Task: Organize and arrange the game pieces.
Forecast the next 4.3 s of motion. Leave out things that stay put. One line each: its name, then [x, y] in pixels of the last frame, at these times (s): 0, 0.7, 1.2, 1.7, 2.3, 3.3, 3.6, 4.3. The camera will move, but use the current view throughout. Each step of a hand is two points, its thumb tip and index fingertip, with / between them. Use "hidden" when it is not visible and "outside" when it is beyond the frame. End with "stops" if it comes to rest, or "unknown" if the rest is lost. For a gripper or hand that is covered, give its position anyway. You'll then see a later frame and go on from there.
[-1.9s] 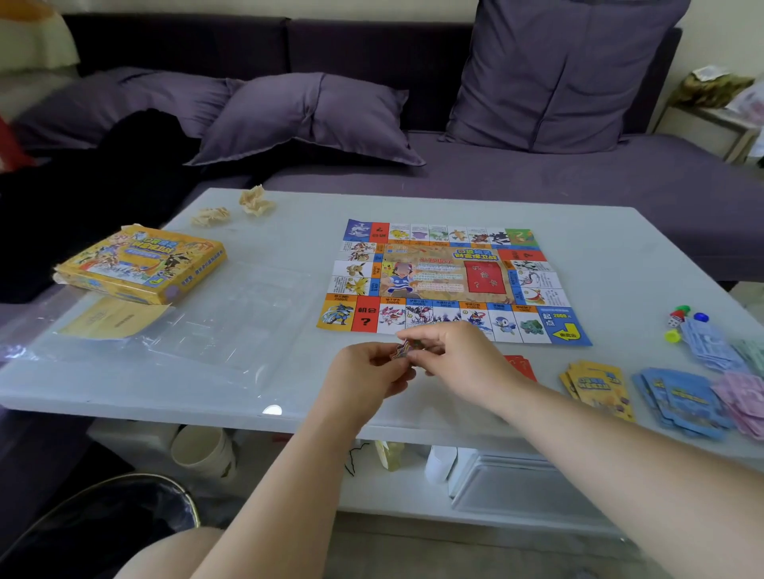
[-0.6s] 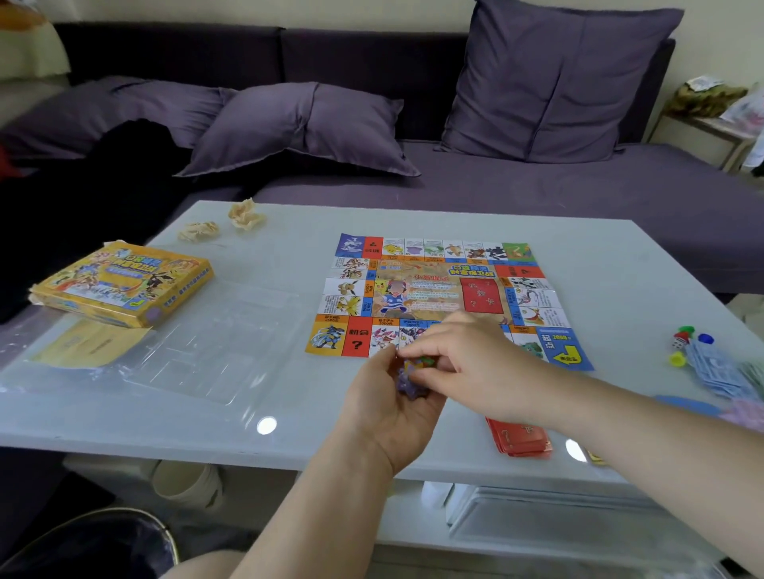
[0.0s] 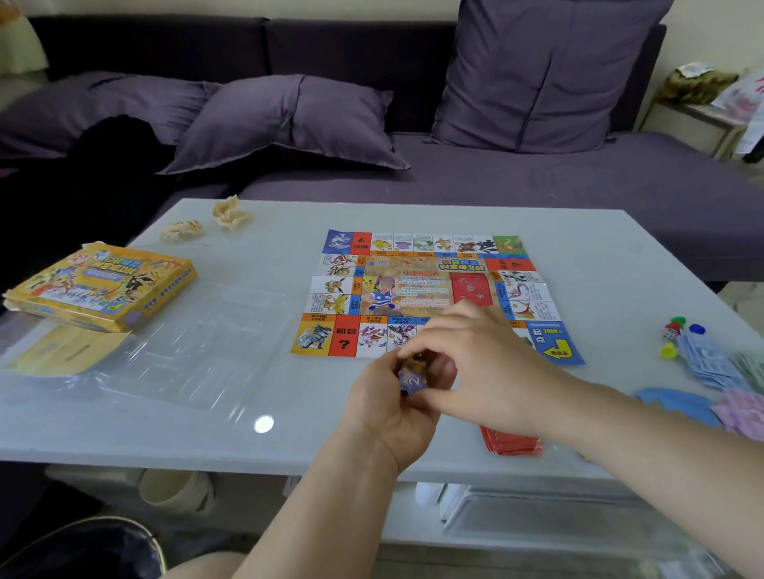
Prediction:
handful of colored star tokens: [413, 375] [438, 364] [493, 361] [528, 351] [640, 318] [710, 308] [694, 311] [678, 303]
purple star token: hidden hidden [510, 343] [592, 295] [728, 312] outside stops
yellow star token: hidden hidden hidden hidden hidden [729, 296] [746, 286] [721, 306]
left hand: [416, 349]/[441, 342] [431, 340]/[458, 340] [484, 326]/[518, 330] [530, 322]/[551, 318] [652, 300]/[665, 296] [737, 295]/[748, 299] [717, 300]/[730, 299] [708, 289]/[712, 293]
right hand: [402, 392]/[389, 357] [427, 373]/[424, 350] [488, 352]/[500, 350] [578, 291]/[570, 297] [730, 313]/[724, 317] [723, 295]/[725, 297] [745, 281]/[744, 281] [722, 298]/[724, 306]

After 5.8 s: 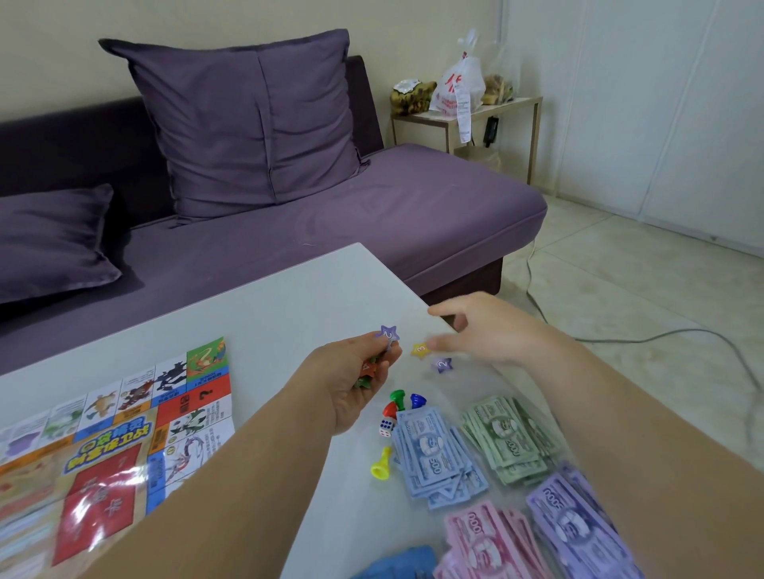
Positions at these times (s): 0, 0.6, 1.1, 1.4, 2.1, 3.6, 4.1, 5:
handful of colored star tokens: [366, 375] [382, 366] [393, 373] [390, 365] [398, 371] [377, 356] [353, 349] [364, 375]
purple star token: [389, 333] [400, 336] [424, 345] [443, 355] [446, 361] stops
green star token: hidden hidden hidden hidden [415, 337] [462, 381] stops
yellow star token: hidden hidden hidden hidden hidden hidden [356, 339] [421, 338]
left hand: [392, 341]/[395, 343] [403, 342]/[412, 337] [423, 344]/[433, 347] [400, 327]/[421, 337] [415, 359]/[434, 347] [395, 327]/[404, 324] [360, 347]/[376, 326] [387, 343]/[395, 344]
right hand: [418, 344]/[422, 309] [431, 350]/[432, 351] [414, 337]/[412, 329] [436, 343]/[436, 342] [417, 333]/[418, 339] [386, 317]/[391, 320] [364, 301]/[373, 308] [408, 328]/[414, 324]

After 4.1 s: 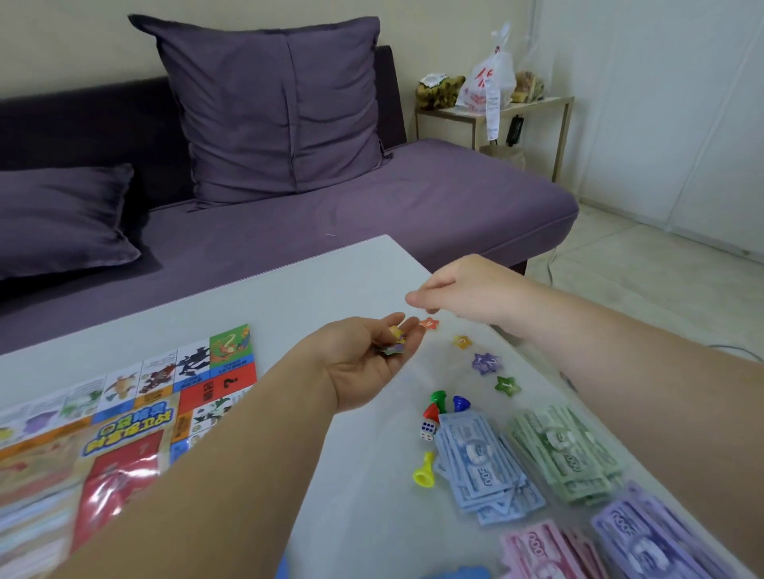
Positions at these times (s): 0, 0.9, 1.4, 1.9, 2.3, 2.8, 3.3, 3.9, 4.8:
handful of colored star tokens: [392, 344] [404, 372] [415, 370] [418, 367] [415, 364] [410, 362] [408, 349] [395, 340] [426, 355]
yellow star token: [395, 333] [463, 336] [466, 344] hidden hidden hidden hidden hidden hidden
purple star token: hidden [430, 333] [478, 334] [489, 363] [489, 363] [489, 363] hidden hidden hidden
yellow star token: hidden hidden [440, 342] [444, 328] [457, 339] [464, 344] hidden hidden hidden
purple star token: hidden hidden hidden hidden [431, 332] [471, 332] [487, 362] stops
green star token: hidden hidden hidden hidden hidden hidden hidden [471, 356] [509, 389]
left hand: [399, 342]/[418, 321] [429, 339]/[439, 341] [446, 341]/[447, 346] [447, 338]/[454, 342] [426, 329]/[433, 340] [427, 318]/[443, 330] [414, 332]/[428, 309] [392, 336]/[394, 302] [438, 357]/[460, 337]
right hand: [405, 294]/[412, 302] [449, 325]/[454, 321] [455, 326]/[463, 329] [433, 330]/[446, 339] [450, 328]/[462, 330] [460, 322]/[463, 326] [414, 324]/[435, 342] [459, 354]/[465, 350] [436, 317]/[429, 317]

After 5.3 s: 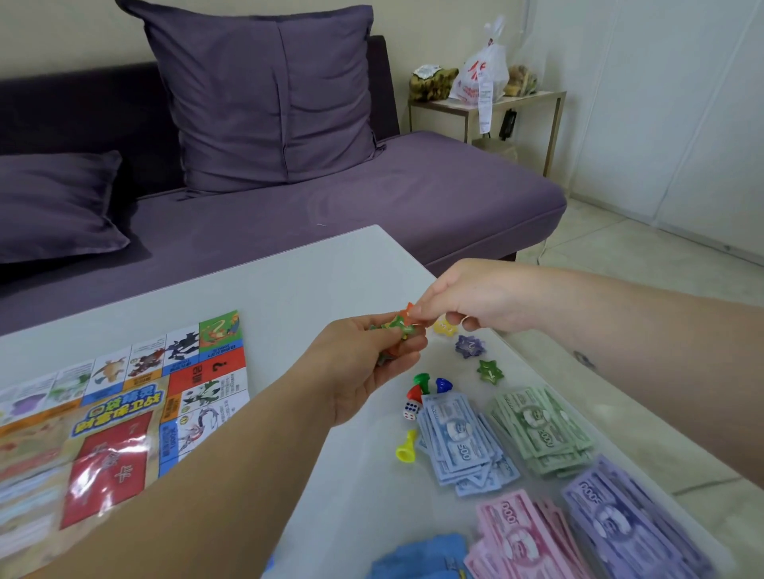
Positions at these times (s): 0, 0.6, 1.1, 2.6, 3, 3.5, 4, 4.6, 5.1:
handful of colored star tokens: [389, 346] [377, 356] [407, 362] [385, 358] [410, 360] [414, 364] [410, 356] [377, 354] [373, 350]
green star token: [400, 326] [395, 322] [439, 321] [490, 372] [490, 372] [490, 372] hidden hidden hidden
green star token: hidden hidden hidden [399, 328] [433, 332] [467, 337] [488, 373] stops
orange star token: hidden hidden hidden hidden hidden [419, 359] [429, 342] [417, 312] hidden
orange star token: hidden hidden hidden hidden hidden hidden hidden [395, 345] [397, 316]
left hand: [401, 330]/[419, 322] [393, 330]/[400, 327] [436, 327]/[448, 327] [402, 337]/[415, 333] [434, 338]/[445, 333] [440, 336]/[451, 340] [429, 354]/[451, 340] [387, 325]/[405, 332] [385, 327]/[402, 321]
right hand: [402, 316]/[410, 322] [390, 287]/[402, 299] [435, 322]/[436, 324] [442, 290]/[451, 299] [440, 318]/[444, 323] [455, 329]/[460, 323] [425, 327]/[427, 329] [409, 313]/[406, 318] [385, 310]/[386, 314]

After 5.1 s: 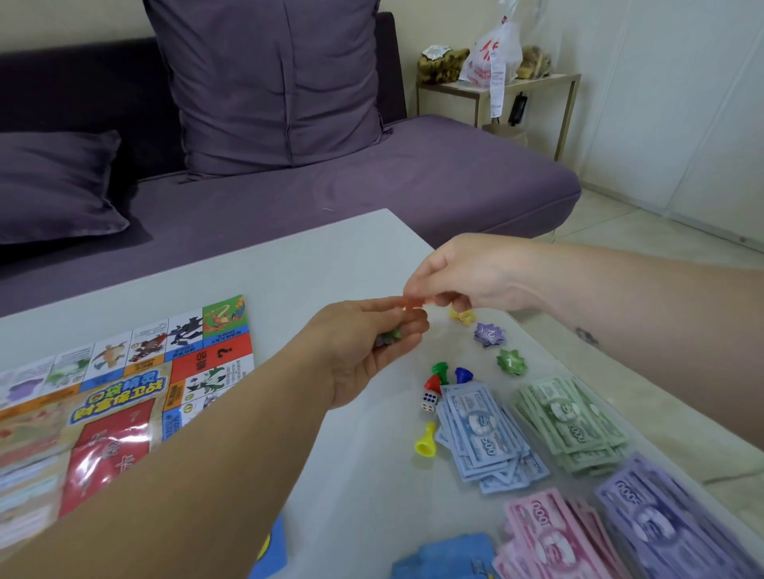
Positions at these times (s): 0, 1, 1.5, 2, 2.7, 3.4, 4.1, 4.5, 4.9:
handful of colored star tokens: [388, 337] [421, 348] [439, 354] [422, 343] [389, 335] [404, 335] [433, 341] hidden hidden
orange star token: [413, 302] [429, 294] [429, 294] [429, 294] hidden hidden hidden hidden hidden
green star token: hidden [462, 311] [511, 361] [511, 361] [511, 361] [511, 361] hidden hidden hidden
purple star token: hidden hidden [457, 334] [492, 327] [489, 334] [489, 334] [489, 334] hidden hidden
orange star token: hidden hidden hidden [427, 335] [419, 289] [422, 294] [422, 294] hidden hidden
yellow star token: hidden hidden hidden [419, 346] [389, 332] [456, 292] [470, 310] stops
green star token: hidden hidden hidden hidden hidden [405, 330] [511, 339] [515, 362] [515, 362]
purple star token: hidden hidden hidden hidden hidden hidden [433, 339] [462, 320] [492, 323]
left hand: [402, 313]/[419, 307] [463, 319]/[481, 316] [452, 344]/[471, 324] [430, 332]/[455, 319] [388, 330]/[412, 312] [402, 339]/[419, 314] [437, 344]/[459, 320] [469, 333]/[493, 322] [431, 340]/[451, 316]
right hand: [401, 295]/[402, 299] [460, 321]/[464, 319] [492, 327]/[502, 332] [476, 313]/[480, 311] [411, 272]/[421, 274] [448, 285]/[447, 280] [502, 334]/[509, 329] [457, 329]/[454, 328] [484, 318]/[484, 315]

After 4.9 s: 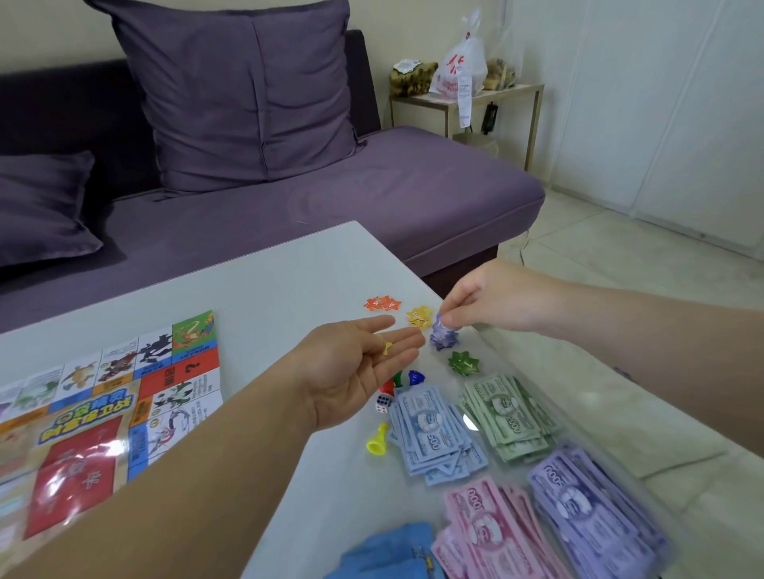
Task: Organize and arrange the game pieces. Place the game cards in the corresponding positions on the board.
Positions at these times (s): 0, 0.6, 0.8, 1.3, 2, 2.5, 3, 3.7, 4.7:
yellow star token: [387, 349] [388, 291] [407, 304] hidden hidden hidden hidden hidden hidden
colored pawns and die: [387, 400] [387, 400] [387, 400] [387, 400] [378, 389] [375, 377] [363, 373] stops
left hand: [384, 346]/[404, 322] [375, 290]/[383, 253] [361, 297]/[380, 259] [381, 376]/[385, 338] [384, 399]/[370, 350] [392, 385]/[371, 342] [310, 370]/[316, 338] outside outside
right hand: [434, 323]/[434, 320] [389, 286]/[391, 299] [405, 296]/[419, 305] [394, 354]/[397, 344] [370, 367]/[364, 362] [382, 380]/[361, 358] [343, 344]/[339, 325] outside outside

